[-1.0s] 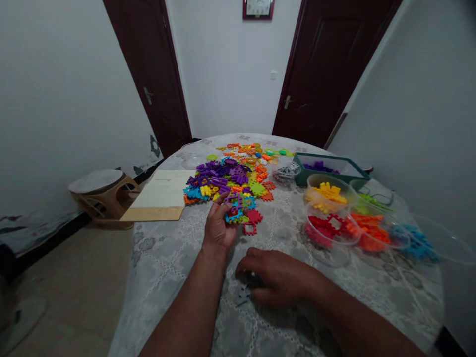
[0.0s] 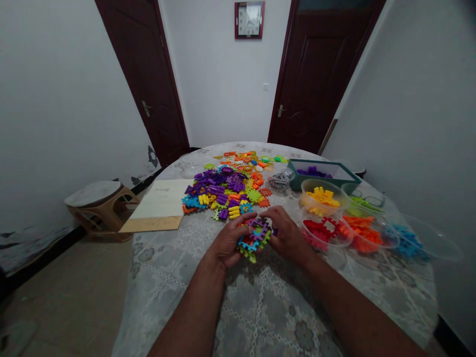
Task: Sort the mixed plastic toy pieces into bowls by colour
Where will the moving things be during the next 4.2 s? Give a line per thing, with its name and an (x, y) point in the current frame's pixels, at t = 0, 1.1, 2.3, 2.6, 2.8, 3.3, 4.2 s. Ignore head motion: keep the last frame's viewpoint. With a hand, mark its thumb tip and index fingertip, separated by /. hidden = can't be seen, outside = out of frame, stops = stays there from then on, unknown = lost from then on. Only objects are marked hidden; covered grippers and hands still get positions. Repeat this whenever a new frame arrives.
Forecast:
handful of mixed flat toy pieces: (255, 238) (243, 225) (251, 235) (248, 232) (247, 229) (248, 232) (248, 233)
grey toy piece: hidden (292, 226) (270, 208) (277, 186) (281, 175) hidden hidden
purple toy piece: hidden hidden (254, 222) (252, 220) (249, 217) (253, 218) (309, 165)
blue square frame piece: (249, 245) (239, 230) (248, 238) (247, 234) (247, 232) (248, 233) (248, 227)
left hand: (256, 229)/(258, 215) (241, 215)/(238, 206) (252, 223)/(251, 212) (249, 219)/(248, 212) (248, 217)/(245, 210) (253, 218)/(247, 208) (253, 219)/(248, 215)
right hand: (269, 234)/(259, 219) (291, 226)/(287, 222) (272, 210)/(266, 205) unknown

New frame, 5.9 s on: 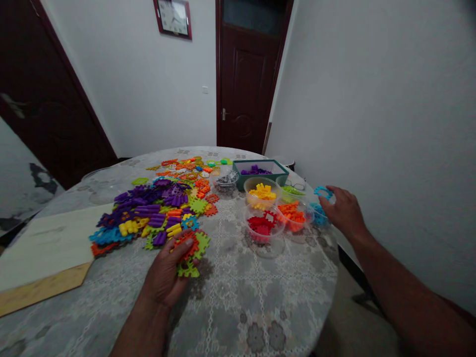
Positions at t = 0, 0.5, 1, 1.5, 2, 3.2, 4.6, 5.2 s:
handful of mixed flat toy pieces: (190, 251) (193, 257) (198, 261) (191, 260) (193, 260) (193, 270) (192, 254) (195, 258)
lime green solid gear piece: (199, 244) (203, 249) (208, 254) (229, 236) (293, 182) hidden hidden hidden
orange gear piece: (184, 246) (187, 247) (192, 249) (191, 246) (194, 245) (255, 206) hidden hidden
lime green branched piece: hidden hidden hidden (192, 276) (192, 274) (192, 280) (239, 226) hidden
left hand: (195, 240)/(191, 230) (196, 241)/(195, 236) (200, 241)/(201, 238) (196, 238)/(197, 237) (192, 233)/(198, 237) (193, 239)/(202, 243) (190, 254)/(195, 237) (201, 244)/(200, 240)
right hand: (322, 197)/(326, 188) (267, 234)/(262, 221) (213, 248)/(208, 240) (236, 239)/(229, 225) (300, 182)/(298, 176) (264, 206)/(261, 206) (250, 230)/(245, 225) (251, 219)/(247, 212)

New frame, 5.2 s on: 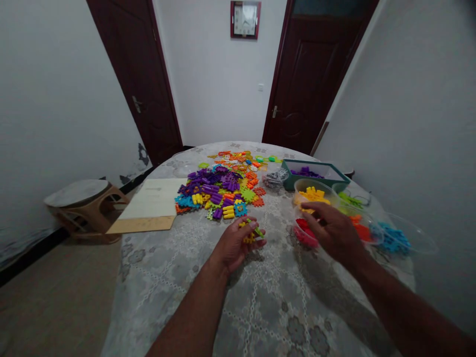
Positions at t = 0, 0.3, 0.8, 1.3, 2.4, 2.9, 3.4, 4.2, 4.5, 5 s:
lime green frame piece: (253, 233) (261, 234) (335, 192) hidden hidden hidden hidden hidden hidden hidden
yellow square frame piece: (246, 233) (249, 235) (253, 233) (253, 238) (329, 190) (331, 188) hidden hidden hidden hidden
handful of mixed gears and blocks: hidden hidden hidden hidden hidden hidden hidden (229, 209) (226, 211) (234, 220)
left hand: (258, 223)/(255, 221) (261, 225)/(259, 226) (260, 223)/(258, 224) (246, 213)/(256, 224) (251, 219)/(253, 225) (239, 213)/(239, 215) (233, 211)/(232, 212) (231, 227)/(216, 206) (234, 228)/(217, 207) (247, 239)/(227, 210)
right hand: (307, 215)/(302, 208) (267, 240)/(261, 236) (347, 194)/(344, 196) (328, 211)/(323, 207) (323, 194)/(324, 188) (340, 193)/(336, 187) unknown

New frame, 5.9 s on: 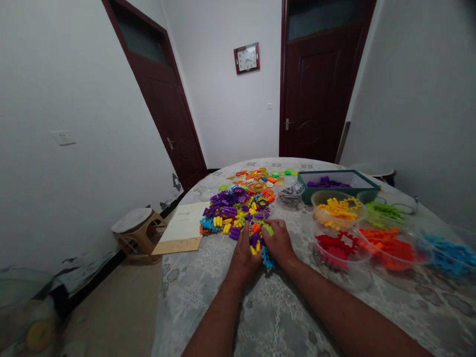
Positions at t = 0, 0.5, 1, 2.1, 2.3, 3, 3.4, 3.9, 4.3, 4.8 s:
handful of mixed gears and blocks: (259, 241) (258, 235) (259, 234) (250, 238) (249, 241) (246, 238) (246, 237) (234, 234) (249, 242) (249, 247)
orange ridged block: hidden hidden hidden hidden hidden hidden (248, 221) (235, 216) (256, 227) (256, 228)
yellow gear piece: hidden hidden hidden hidden hidden (248, 239) (247, 240) (235, 237) (251, 244) (250, 249)
left hand: (260, 250)/(250, 223) (257, 239)/(254, 226) (252, 225)/(252, 223) (249, 229)/(247, 225) (252, 232)/(249, 225) (243, 230)/(241, 225) (241, 230)/(244, 225) (230, 227)/(231, 218) (247, 233)/(253, 227) (247, 237)/(252, 228)
right hand: (265, 227)/(263, 221) (264, 227)/(262, 220) (263, 229)/(260, 217) (249, 246)/(251, 222) (248, 248)/(250, 224) (265, 229)/(264, 214) (264, 228)/(261, 217) (261, 229)/(256, 221) stops

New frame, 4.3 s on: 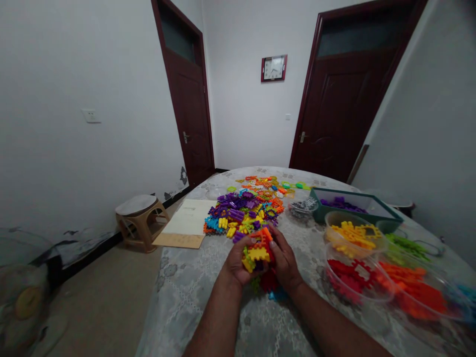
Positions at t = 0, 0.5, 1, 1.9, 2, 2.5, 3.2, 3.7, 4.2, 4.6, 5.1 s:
handful of mixed gears and blocks: (258, 251) (257, 256) (257, 259) (250, 251) (251, 251) (253, 254) (253, 255) (255, 258) (257, 262) stops
grey toy piece: hidden hidden hidden (267, 236) (269, 237) (335, 259) (311, 203) hidden hidden hidden hidden
orange ridged block: (266, 236) (266, 238) (264, 239) (256, 233) (257, 235) (261, 237) (260, 238) (263, 241) (294, 230) (387, 240) hidden
left hand: (256, 241)/(262, 236) (256, 245)/(261, 237) (254, 250)/(259, 237) (248, 243)/(250, 232) (248, 243)/(250, 232) (251, 246)/(250, 235) (251, 246)/(252, 237) (254, 248)/(257, 236) (257, 250)/(260, 238) (256, 248)/(257, 237) (257, 248)/(258, 240)
right hand: (272, 241)/(268, 226) (272, 241)/(268, 229) (272, 239)/(268, 229) (269, 234)/(267, 233) (272, 234)/(270, 232) (337, 252)/(335, 248) (310, 192)/(311, 193) (281, 233)/(272, 226) (301, 233)/(293, 225) (395, 243)/(389, 235) (357, 254)/(349, 248)

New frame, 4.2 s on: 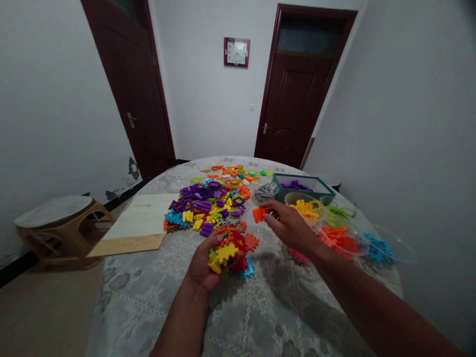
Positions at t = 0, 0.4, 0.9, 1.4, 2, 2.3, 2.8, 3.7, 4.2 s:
orange ridged block: (260, 214) (328, 212) hidden hidden hidden hidden hidden hidden hidden
red gear piece: (238, 244) (239, 242) (239, 244) (238, 243) (262, 229) (305, 232) hidden hidden hidden
orange frame piece: hidden hidden hidden hidden (229, 241) (229, 239) (227, 243) (301, 221) (307, 222)
right hand: (266, 216)/(259, 210) (332, 213)/(328, 208) (309, 226)/(303, 223) (246, 253)/(240, 247) (273, 234)/(268, 231) (304, 230)/(302, 226) (237, 249)/(227, 240) (308, 230)/(308, 215) (311, 232)/(309, 217)

